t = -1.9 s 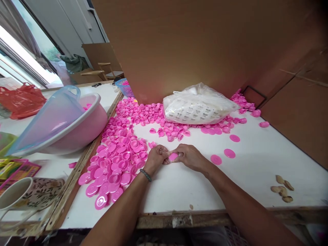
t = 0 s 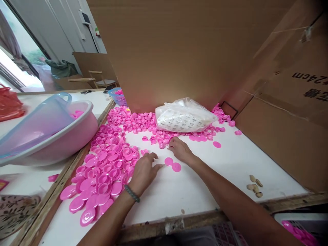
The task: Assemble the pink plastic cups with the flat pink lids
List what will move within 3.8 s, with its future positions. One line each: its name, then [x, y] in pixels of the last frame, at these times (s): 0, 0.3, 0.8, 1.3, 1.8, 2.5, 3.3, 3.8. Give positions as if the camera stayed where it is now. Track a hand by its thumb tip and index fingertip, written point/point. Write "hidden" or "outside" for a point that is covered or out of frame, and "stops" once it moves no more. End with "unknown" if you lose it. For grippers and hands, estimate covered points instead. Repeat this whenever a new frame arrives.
flat pink lid: [169, 161] [169, 159] [163, 157] stops
small pink cup: hidden [171, 148] [170, 152] [171, 150] [161, 156] stops
left hand: [161, 161]/[157, 158] [169, 161]/[167, 156] [165, 159]/[161, 155] [164, 158]/[162, 157] [162, 159]/[161, 154] [163, 155]/[158, 155] [162, 155]/[156, 157] [162, 155]/[157, 160]
right hand: [171, 147]/[170, 148] [175, 152]/[169, 148] [172, 152]/[173, 157] [171, 151]/[173, 155] [168, 157]/[166, 162] [163, 154]/[161, 153] [162, 161]/[160, 155] [164, 161]/[160, 158]

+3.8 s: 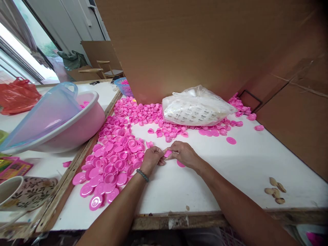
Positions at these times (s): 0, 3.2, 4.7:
flat pink lid: [181, 163] [171, 156] [168, 155]
left hand: [168, 149]/[163, 154] [175, 157]/[172, 152] [170, 150]/[164, 153]

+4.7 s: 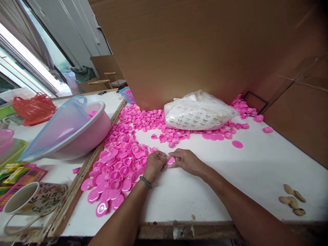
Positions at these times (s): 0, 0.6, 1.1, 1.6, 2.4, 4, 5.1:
flat pink lid: [171, 161] [169, 161] [173, 164] [174, 164] [176, 168] hidden hidden
flat pink lid: [237, 144] [237, 144] [237, 144] [237, 144] [237, 144] [237, 144] [171, 163]
small pink cup: [171, 159] [169, 160] [173, 163] [174, 164] [176, 167] hidden hidden
left hand: [173, 155]/[167, 158] [174, 160]/[165, 160] [176, 161]/[166, 158] [175, 162]/[169, 161] [177, 167]/[170, 161] unknown
right hand: [172, 163]/[170, 160] [171, 164]/[173, 165] [172, 166]/[176, 165] [174, 166]/[178, 167] [176, 175]/[175, 166] [208, 143]/[208, 138] [171, 149]/[175, 154]

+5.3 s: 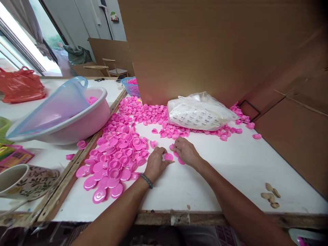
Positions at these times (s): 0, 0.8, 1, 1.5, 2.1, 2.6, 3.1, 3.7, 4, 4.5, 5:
small pink cup: [172, 148] [165, 154] [164, 154] [171, 156] [170, 158] [170, 158] [170, 159] hidden hidden hidden hidden
left hand: [172, 159]/[167, 155] [166, 158]/[166, 152] [166, 157]/[167, 152] [170, 156]/[169, 153] [172, 155]/[165, 154] [172, 156]/[166, 153] [172, 159]/[165, 155] [159, 148]/[154, 147] [153, 138]/[150, 135] [177, 151]/[175, 149] [175, 156]/[172, 150]
right hand: [175, 147]/[178, 153] [176, 155]/[171, 160] [174, 155]/[169, 159] [171, 152]/[174, 159] [172, 159]/[171, 161] [171, 162]/[170, 158] [171, 163]/[170, 164] [178, 139]/[177, 139] [176, 139]/[176, 136] [190, 143]/[188, 141] [186, 147]/[188, 152]

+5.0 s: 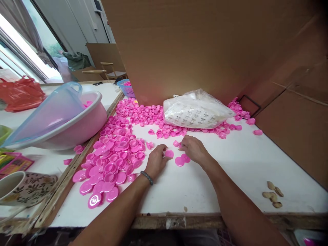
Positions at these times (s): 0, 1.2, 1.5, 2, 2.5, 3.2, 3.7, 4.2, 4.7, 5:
flat pink lid: [179, 161] [179, 161] [179, 161] [179, 161] [179, 161] [179, 161] [179, 161] [170, 152] stops
small pink cup: [180, 146] [167, 150] [169, 150] [168, 155] [168, 156] [168, 157] hidden hidden hidden hidden
small pink cup: [176, 143] [176, 143] [176, 143] [176, 143] [176, 143] [176, 143] [175, 143] [178, 145] [168, 150] [166, 151]
left hand: [171, 157]/[168, 151] [168, 155]/[167, 147] [170, 153]/[167, 149] [170, 153]/[163, 152] [169, 152]/[164, 153] [169, 155]/[165, 153] [158, 142]/[153, 140] [169, 153]/[169, 153] [170, 153]/[167, 147] [170, 154]/[167, 146]
right hand: [181, 147]/[184, 152] [173, 151]/[171, 157] [170, 147]/[168, 150] [169, 158]/[168, 158] [169, 159]/[166, 156] [168, 155]/[171, 159] [174, 143]/[177, 147] [177, 145]/[180, 150] [174, 150]/[174, 156] [175, 151]/[171, 156]

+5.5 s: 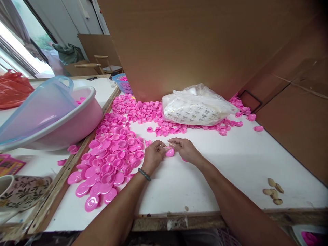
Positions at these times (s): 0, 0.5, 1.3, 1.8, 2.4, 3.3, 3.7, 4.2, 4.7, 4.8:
flat pink lid: [184, 159] hidden hidden hidden [190, 159] [167, 151] [170, 148] [170, 153] stops
small pink cup: hidden hidden hidden hidden [187, 133] [169, 148] [170, 147] [170, 153] stops
left hand: [170, 148]/[166, 148] [171, 150]/[162, 149] [171, 153]/[164, 151] [171, 150]/[164, 149] [189, 158]/[187, 155] [171, 153]/[168, 140] [173, 150]/[171, 147] [172, 149]/[165, 153] [172, 149]/[164, 151] [172, 149]/[164, 149]
right hand: [171, 145]/[168, 144] [168, 155]/[168, 154] [171, 156]/[171, 156] [171, 151]/[171, 150] [185, 134]/[184, 135] [175, 151]/[174, 157] [173, 145]/[170, 147] [169, 156]/[168, 154] [168, 156]/[167, 153] [168, 158]/[170, 153]

